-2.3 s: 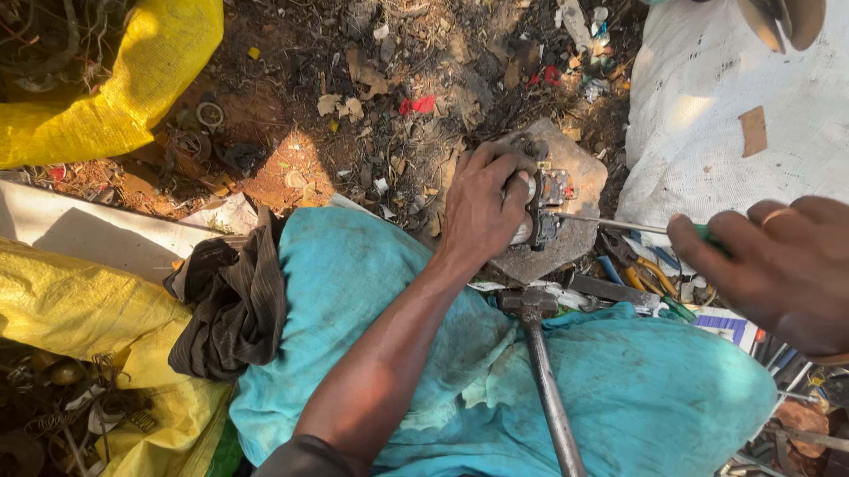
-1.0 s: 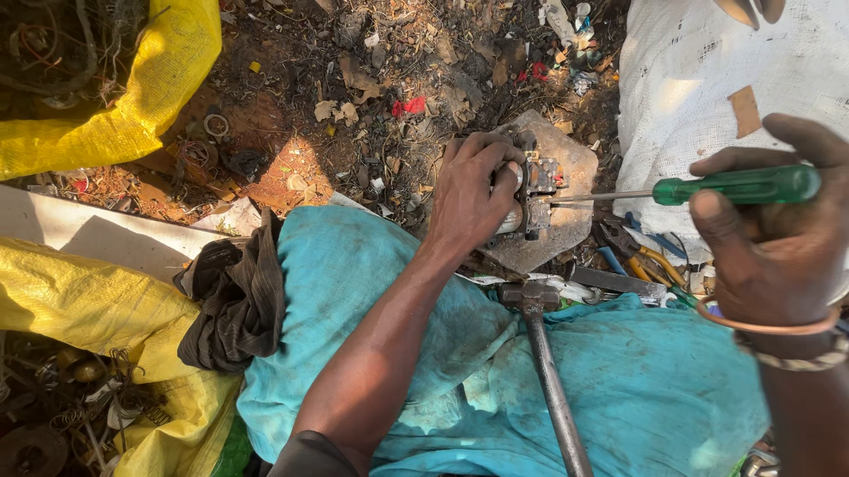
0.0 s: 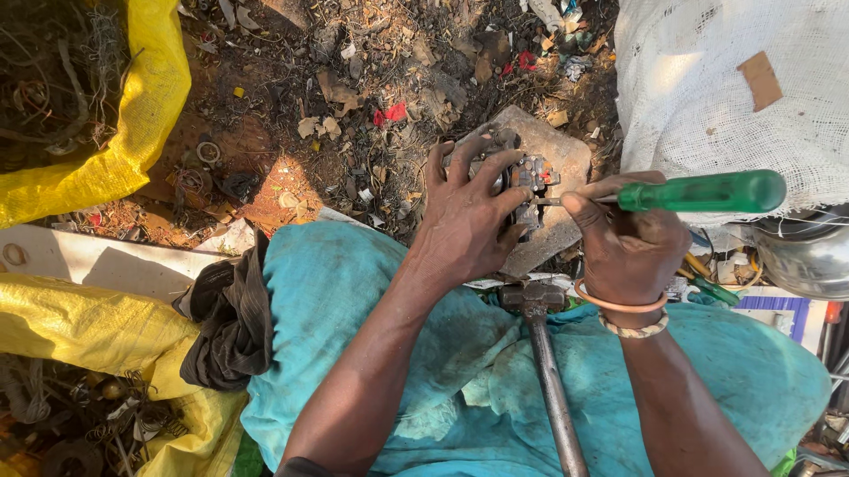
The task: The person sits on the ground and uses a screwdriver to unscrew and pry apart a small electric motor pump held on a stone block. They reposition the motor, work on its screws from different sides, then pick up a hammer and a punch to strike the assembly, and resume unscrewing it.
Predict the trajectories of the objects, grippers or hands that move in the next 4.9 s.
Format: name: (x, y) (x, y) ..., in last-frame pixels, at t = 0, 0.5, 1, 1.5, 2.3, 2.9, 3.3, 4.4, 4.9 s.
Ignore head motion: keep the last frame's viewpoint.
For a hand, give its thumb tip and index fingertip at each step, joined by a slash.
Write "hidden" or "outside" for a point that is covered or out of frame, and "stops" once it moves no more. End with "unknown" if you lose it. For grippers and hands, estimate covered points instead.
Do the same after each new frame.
green-handled screwdriver: (643, 197) (660, 184) (745, 265) (712, 256) (632, 245) (731, 283) (695, 226) (667, 188) (711, 184)
small twin-cylinder motor pump assembly: (511, 195) (509, 192) (502, 188) (500, 187) (493, 185) (493, 185) (511, 187) stops
left hand: (512, 234)/(522, 198) (520, 222)/(524, 201) (521, 204)/(518, 195) (512, 191)/(519, 174) outside (484, 179)/(446, 133) (535, 228)/(551, 187) (518, 207)/(505, 146) (500, 170)/(488, 152)
right hand: (571, 196)/(598, 175) (575, 198)/(600, 163) (675, 259)/(681, 252) (648, 261)/(653, 248) (625, 232)/(627, 224) (712, 278)/(756, 248) (693, 232)/outside (673, 204)/(770, 168) (743, 191)/(745, 184)

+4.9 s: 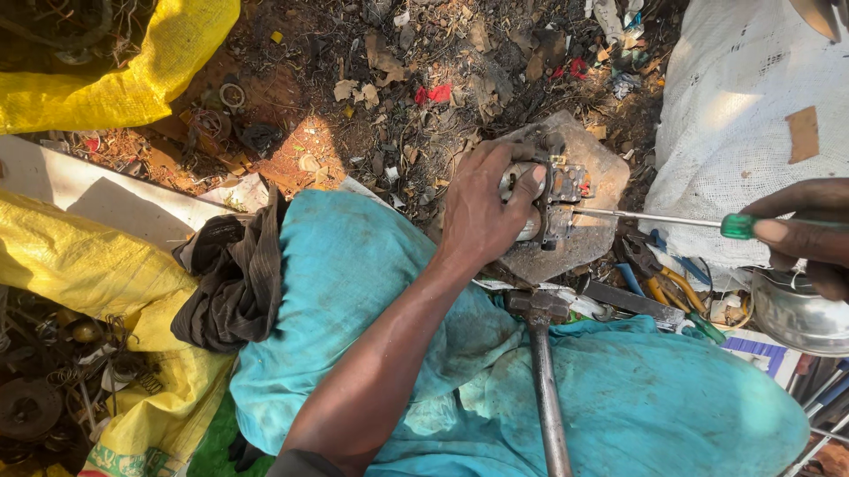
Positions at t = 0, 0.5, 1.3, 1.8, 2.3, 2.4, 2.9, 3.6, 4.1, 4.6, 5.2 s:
green-handled screwdriver: (723, 225) (732, 282) (710, 257) (715, 256) (716, 239) (717, 244) (734, 254) (736, 241) (735, 214) (726, 218) (725, 213)
left hand: (537, 174)/(527, 153) (532, 183)/(526, 172) (539, 179)/(538, 165) (540, 179)/(543, 166) (531, 157)/(537, 156) (530, 154)/(540, 151) stops
right hand: (754, 237)/(754, 231) (751, 308)/(752, 275) (716, 269)/(723, 275) (728, 261)/(745, 257) (744, 284)/(736, 237) (730, 280)/(732, 220) (733, 263)/(747, 269) (768, 263)/(770, 210) (765, 228)/(811, 178) (775, 227)/(812, 223) (775, 229)/(799, 215)

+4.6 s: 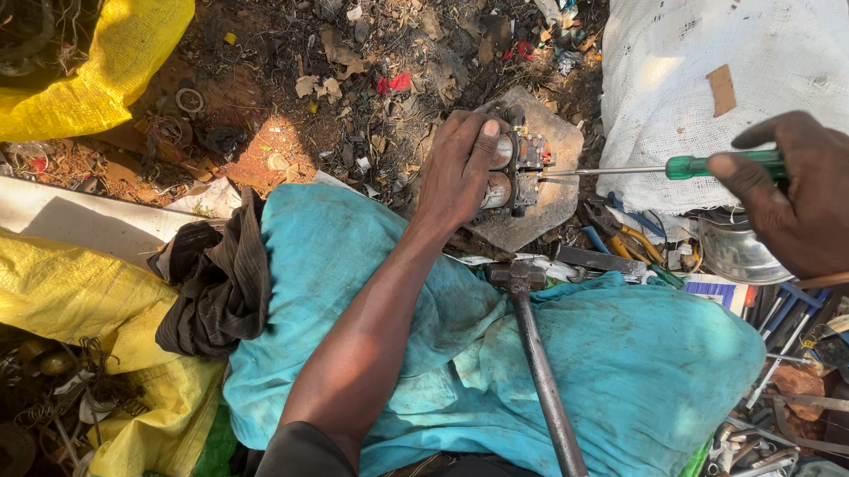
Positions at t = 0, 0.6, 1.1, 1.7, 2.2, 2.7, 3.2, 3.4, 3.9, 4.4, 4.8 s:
green-handled screwdriver: (670, 168) (669, 164) (672, 178) (662, 179) (690, 198) (669, 195) (669, 197) (664, 197) (674, 199) (670, 218) (670, 230)
small twin-cylinder motor pump assembly: (509, 167) (508, 169) (492, 171) (491, 172) (490, 174) (490, 173) (491, 172) (490, 172) (504, 172) (511, 172) (517, 174)
left hand: (492, 123)/(501, 128) (496, 126)/(496, 128) (527, 186)/(527, 174) (526, 193)/(534, 172) (538, 176)/(545, 156) (533, 194)/(554, 188) (524, 191)/(549, 185) (522, 194)/(549, 188) (475, 131)/(498, 108) (495, 136)/(509, 113) (501, 144)/(516, 116)
right hand: (711, 170)/(740, 163) (711, 171)/(729, 158) (614, 162)/(659, 151) (593, 177)/(620, 159) (671, 190)/(726, 183) (629, 181)/(672, 183) (633, 183)/(676, 185) (631, 186)/(679, 186) (717, 213)/(758, 166) (707, 236)/(723, 229) (683, 234)/(680, 245)

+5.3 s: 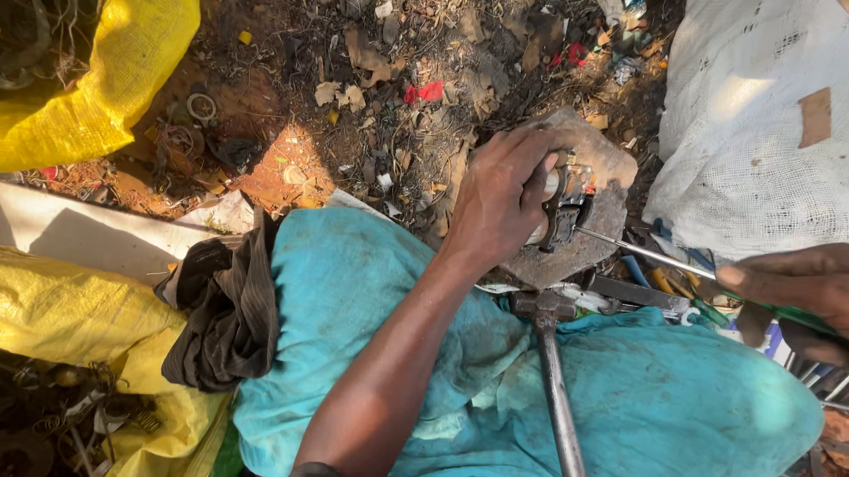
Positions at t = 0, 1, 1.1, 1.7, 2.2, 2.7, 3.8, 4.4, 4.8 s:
green-handled screwdriver: (710, 276) (713, 274) (699, 280) (697, 279) (711, 276) (708, 289) (716, 283) (707, 281) (735, 264)
right hand: (722, 287)/(714, 312) (736, 291)/(732, 283) (700, 301)/(703, 314) (736, 308)/(715, 264) (734, 309)/(737, 287) (727, 301)/(738, 308) (749, 306)/(739, 293) (709, 302)/(714, 296) (824, 261)/(834, 241)

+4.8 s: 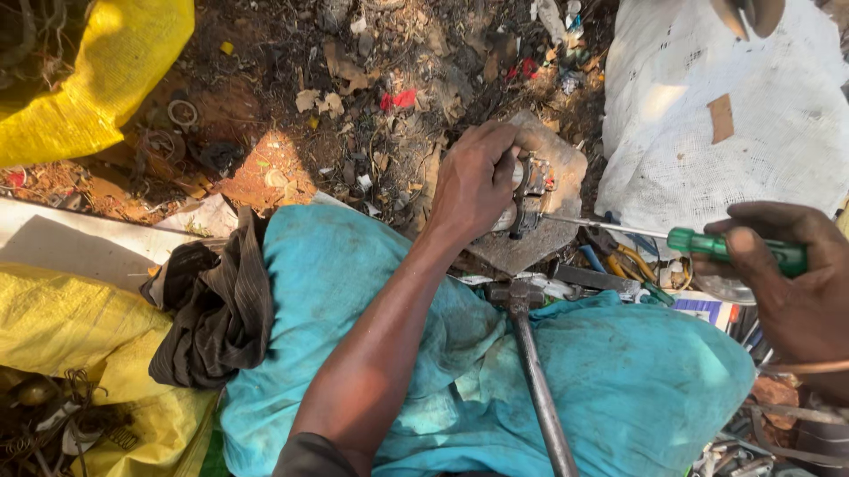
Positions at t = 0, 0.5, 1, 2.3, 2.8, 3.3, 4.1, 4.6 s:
green-handled screwdriver: (673, 238) (662, 251) (660, 249) (630, 214) (627, 200) (603, 209) (624, 224) (640, 206)
small twin-cylinder motor pump assembly: (517, 193) (518, 192) (507, 193) (489, 179) (496, 177) (496, 177) (491, 183) (500, 212)
left hand: (510, 155)/(522, 142) (507, 153)/(522, 140) (484, 120)/(491, 106) (504, 201)/(539, 161) (512, 228)/(512, 255) unknown
right hand: (739, 228)/(745, 213) (713, 265)/(727, 263) (686, 272)/(727, 241) (592, 213)/(628, 179) (602, 211)/(632, 187) (598, 211)/(617, 197) (597, 227)/(612, 212) (623, 242)/(613, 230)

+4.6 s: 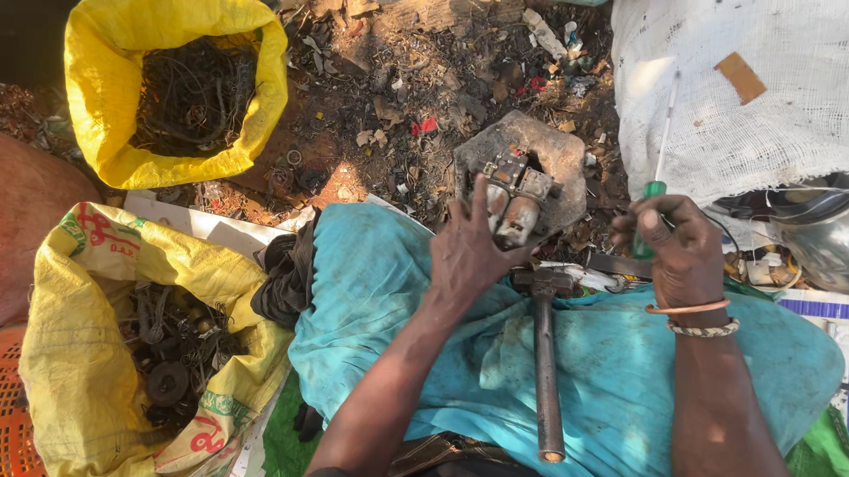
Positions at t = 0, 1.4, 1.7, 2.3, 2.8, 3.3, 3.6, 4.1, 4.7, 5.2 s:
green-handled screwdriver: (658, 179) (575, 287) (574, 289) (573, 291) (581, 303) (587, 297) (584, 306) (586, 302) (586, 234) (613, 299)
small twin-cylinder motor pump assembly: (511, 200) (540, 198) (541, 199) (541, 199) (542, 200) (544, 198) (544, 199) (542, 196) (555, 147) (549, 170)
left hand: (536, 256)/(475, 176) (555, 255)/(513, 158) (554, 255)/(513, 160) (548, 255)/(512, 165) (533, 168)/(537, 161) (528, 166)/(534, 157) (528, 172)/(535, 162) (522, 162)/(532, 154) (545, 121)/(547, 106) (555, 231)/(536, 145)
right hand: (644, 216)/(640, 210) (575, 302)/(582, 286) (580, 305)/(577, 294) (580, 305)/(580, 293) (606, 311)/(586, 309) (613, 305)/(616, 291) (615, 310)/(578, 316) (626, 316)/(593, 317) (572, 238)/(579, 216) (604, 325)/(616, 306)

